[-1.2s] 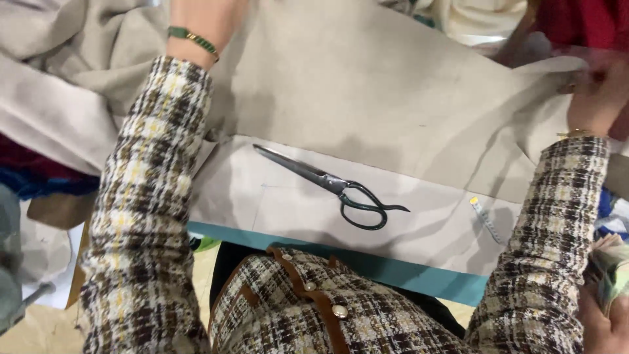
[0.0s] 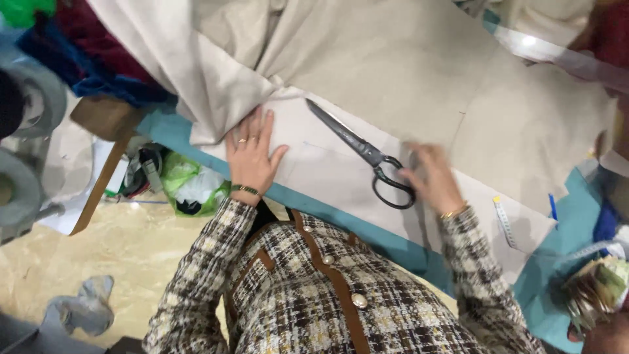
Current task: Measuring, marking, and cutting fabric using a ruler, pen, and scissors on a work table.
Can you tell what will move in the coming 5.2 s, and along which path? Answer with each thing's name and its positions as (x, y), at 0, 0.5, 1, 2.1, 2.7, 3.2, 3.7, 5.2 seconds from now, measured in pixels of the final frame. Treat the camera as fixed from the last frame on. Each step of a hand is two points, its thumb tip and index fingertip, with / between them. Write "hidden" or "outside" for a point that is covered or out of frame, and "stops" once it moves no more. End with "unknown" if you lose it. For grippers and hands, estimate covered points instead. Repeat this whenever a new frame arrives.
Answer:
clear ruler with red edge: (565, 58) (556, 46) hidden (213, 129) (228, 192) (261, 198) (268, 193) (144, 288)
blue pen: (552, 206) (552, 206) (552, 206) (552, 206) (552, 206) (552, 206) (557, 192) (198, 256)
left hand: (288, 145)/(271, 111) (264, 168)/(238, 138) (259, 185)/(234, 157) (221, 191)/(215, 179) (239, 231)/(227, 210) (254, 230)/(254, 213) (254, 230)/(249, 218) (188, 288)/(183, 291)
right hand: (410, 163)/(419, 139) (568, 67)/(583, 44) unknown

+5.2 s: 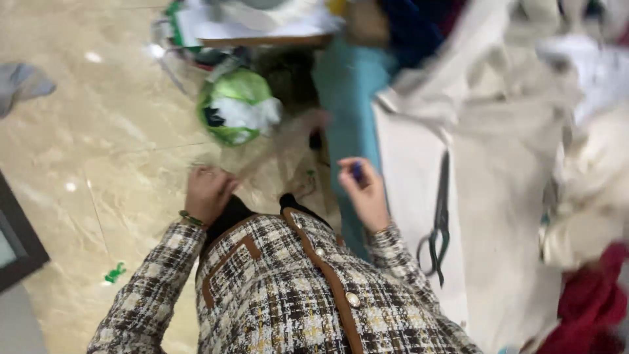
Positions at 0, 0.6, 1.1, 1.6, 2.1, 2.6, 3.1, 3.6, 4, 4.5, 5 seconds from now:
clear ruler with red edge: (275, 149) outside outside outside outside outside outside outside outside outside outside
blue pen: (357, 173) outside outside outside outside hidden hidden hidden hidden outside outside
left hand: (241, 181)/(233, 179) outside outside outside outside outside outside outside outside outside outside
right hand: (340, 175)/(341, 164) outside outside outside outside outside outside outside outside outside outside

